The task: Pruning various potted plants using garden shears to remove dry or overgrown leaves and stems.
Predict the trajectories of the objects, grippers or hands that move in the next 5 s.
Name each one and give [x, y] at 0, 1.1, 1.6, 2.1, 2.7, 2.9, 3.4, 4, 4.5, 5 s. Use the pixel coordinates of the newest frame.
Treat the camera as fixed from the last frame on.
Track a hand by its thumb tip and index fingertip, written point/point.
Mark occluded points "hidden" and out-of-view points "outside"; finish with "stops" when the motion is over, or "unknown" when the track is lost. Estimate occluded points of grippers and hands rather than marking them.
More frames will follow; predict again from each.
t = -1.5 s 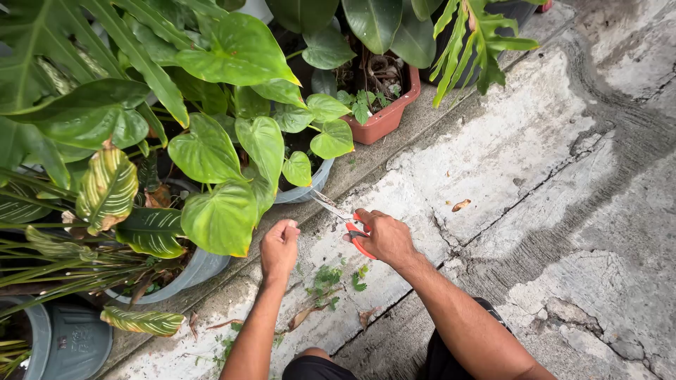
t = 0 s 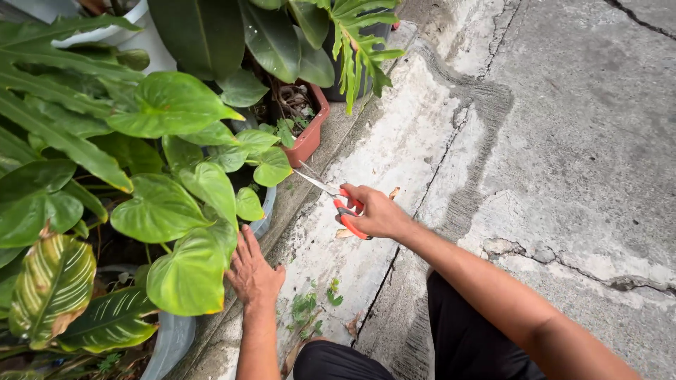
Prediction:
orange-handled garden shears: [340, 202] [342, 181] [348, 184] [358, 183] [321, 152] [311, 154] [297, 158] [341, 173] [353, 163] [361, 160]
left hand: [283, 267]/[243, 226] [326, 214]/[311, 210] [309, 164]/[289, 151] [286, 151]/[281, 154] [275, 146]/[271, 148] [279, 148]/[276, 150] [269, 148]/[268, 149] [314, 251]/[300, 225] [310, 135]/[283, 124] [304, 121]/[293, 118]
right hand: [340, 220]/[342, 194] [350, 193]/[346, 172] [355, 196]/[353, 177] [366, 195]/[364, 175] [328, 159]/[332, 141] [317, 153]/[325, 144] [307, 157]/[311, 158] [336, 185]/[348, 170] [347, 174]/[360, 162] [353, 172]/[367, 159]

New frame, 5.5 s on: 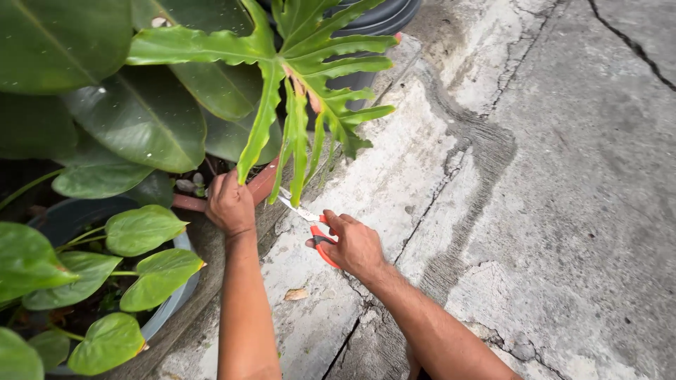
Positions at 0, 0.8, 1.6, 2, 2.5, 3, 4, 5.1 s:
orange-handled garden shears: [317, 227] [310, 229] [277, 231] [315, 276] [348, 219] [326, 188] [330, 182] [327, 180]
deeply lobed philodendron leaf: [296, 76] [296, 76] [296, 76] [296, 76] [296, 76] [269, 93] [268, 98] [260, 115]
left hand: [237, 173]/[238, 170] [245, 199]/[239, 197] [232, 218]/[226, 209] [255, 300]/[221, 274] [309, 211]/[301, 191] [293, 154]/[277, 137] [283, 151]/[270, 143] [259, 158]/[267, 167]
right hand: [307, 244]/[324, 213] [320, 249]/[320, 217] [287, 236]/[294, 230] [311, 296]/[329, 285] [356, 204]/[332, 221] [340, 159]/[303, 194] [345, 156]/[309, 184] [324, 178]/[312, 189]

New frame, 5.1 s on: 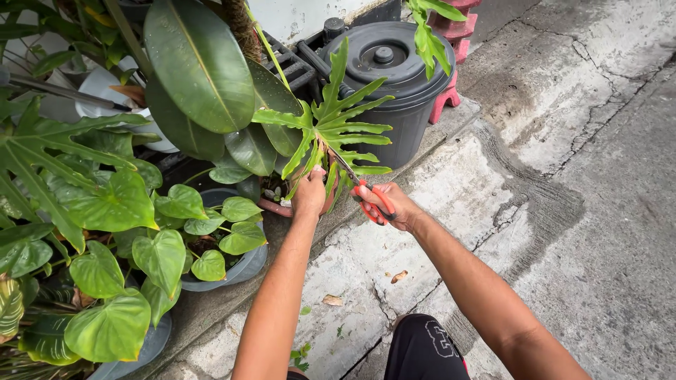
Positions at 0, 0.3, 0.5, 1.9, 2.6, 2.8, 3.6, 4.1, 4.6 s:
orange-handled garden shears: [362, 190] [361, 187] [365, 187] [358, 186] [369, 189] [371, 193] [343, 193] stops
right hand: [359, 187]/[351, 196] [361, 179]/[352, 195] [358, 186]/[354, 195] [353, 175]/[348, 196] [364, 179]/[359, 199] [365, 185]/[362, 204] [363, 175]/[325, 198] [363, 172]/[327, 196] [363, 173]/[330, 195]

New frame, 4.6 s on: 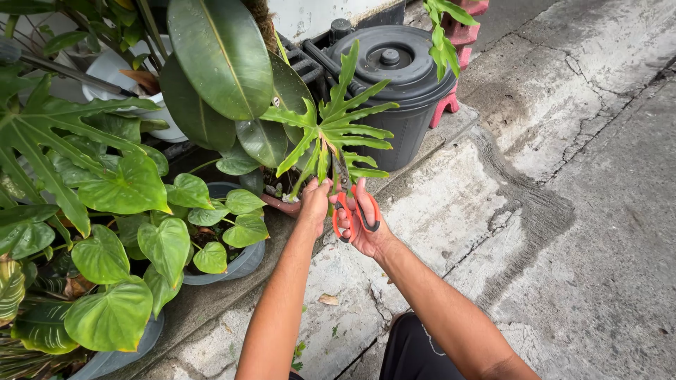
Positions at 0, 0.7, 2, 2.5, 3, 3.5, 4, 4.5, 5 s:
orange-handled garden shears: [348, 198] [349, 213] [348, 216] [342, 204] [335, 202] [344, 213] [343, 210] [352, 219] [365, 251]
deeply lobed philodendron leaf: [327, 132] [325, 139] [322, 139] [324, 143] [324, 142] [319, 140] [319, 140] [329, 137] [354, 131]
left hand: [326, 180]/[334, 182] [335, 188]/[322, 195] [311, 176]/[326, 188] [318, 182]/[329, 194] [319, 183]/[328, 197] [314, 181]/[325, 182] [316, 183]/[327, 184] [323, 181]/[330, 180] [323, 242]/[322, 238]
right hand: [366, 178]/[332, 199] [363, 193]/[332, 215] [350, 196]/[333, 218] [338, 192]/[332, 213] [336, 189]/[331, 214] [352, 197]/[330, 219] [348, 193]/[333, 213] [355, 201]/[336, 220] [353, 261]/[355, 256]

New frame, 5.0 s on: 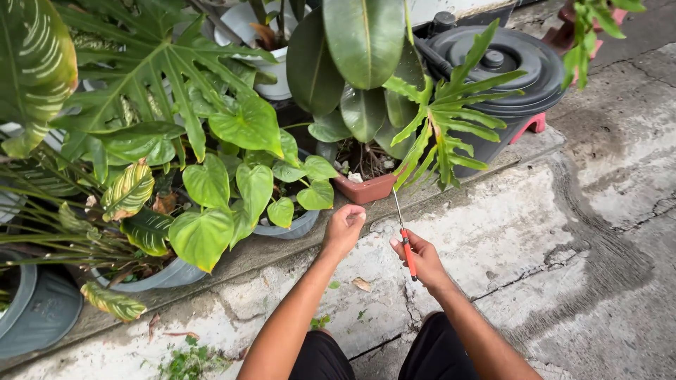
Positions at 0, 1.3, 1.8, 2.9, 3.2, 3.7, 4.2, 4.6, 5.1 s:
orange-handled garden shears: [405, 235] [357, 284] [340, 231] [330, 214] [327, 210] [363, 287] [292, 292] [254, 313] [218, 307]
left hand: [364, 215]/[363, 211] [268, 222]/[272, 206] [290, 208]/[286, 207] [274, 189]/[269, 185] [270, 207]/[272, 205] [239, 303]/[223, 287] [158, 304]/[152, 292] [150, 319]/[143, 309] [92, 249]/[97, 237]
right hand: [391, 242]/[392, 237] [348, 295]/[358, 283] [339, 245]/[347, 221] [318, 189]/[325, 190] [323, 218]/[337, 204] [357, 305]/[371, 292] [293, 308]/[295, 287] [261, 327]/[258, 297] [225, 320]/[221, 289]

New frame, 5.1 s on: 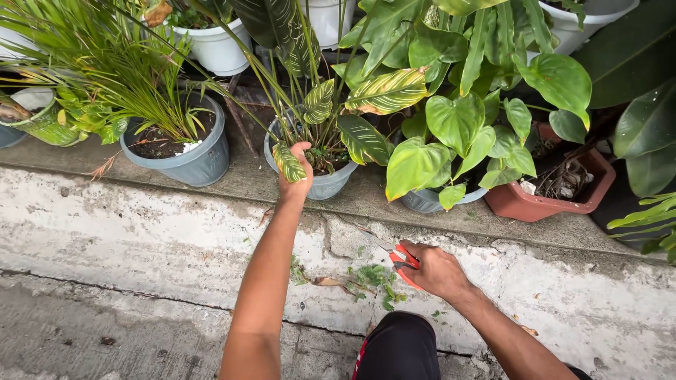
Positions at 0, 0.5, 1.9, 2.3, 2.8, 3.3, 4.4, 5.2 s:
orange-handled garden shears: [397, 255] [395, 250] [415, 266] [463, 283] [510, 327] [510, 311] outside hidden
left hand: [304, 150]/[310, 142] [311, 150]/[309, 150] [332, 191]/[330, 186] [332, 269]/[339, 230] [477, 284]/[485, 241] [582, 236]/[616, 181] outside outside
right hand: [402, 270]/[403, 242] [399, 265]/[400, 238] [421, 285]/[420, 255] [466, 299]/[467, 271] [507, 340]/[512, 322] [508, 322]/[515, 303] outside unknown

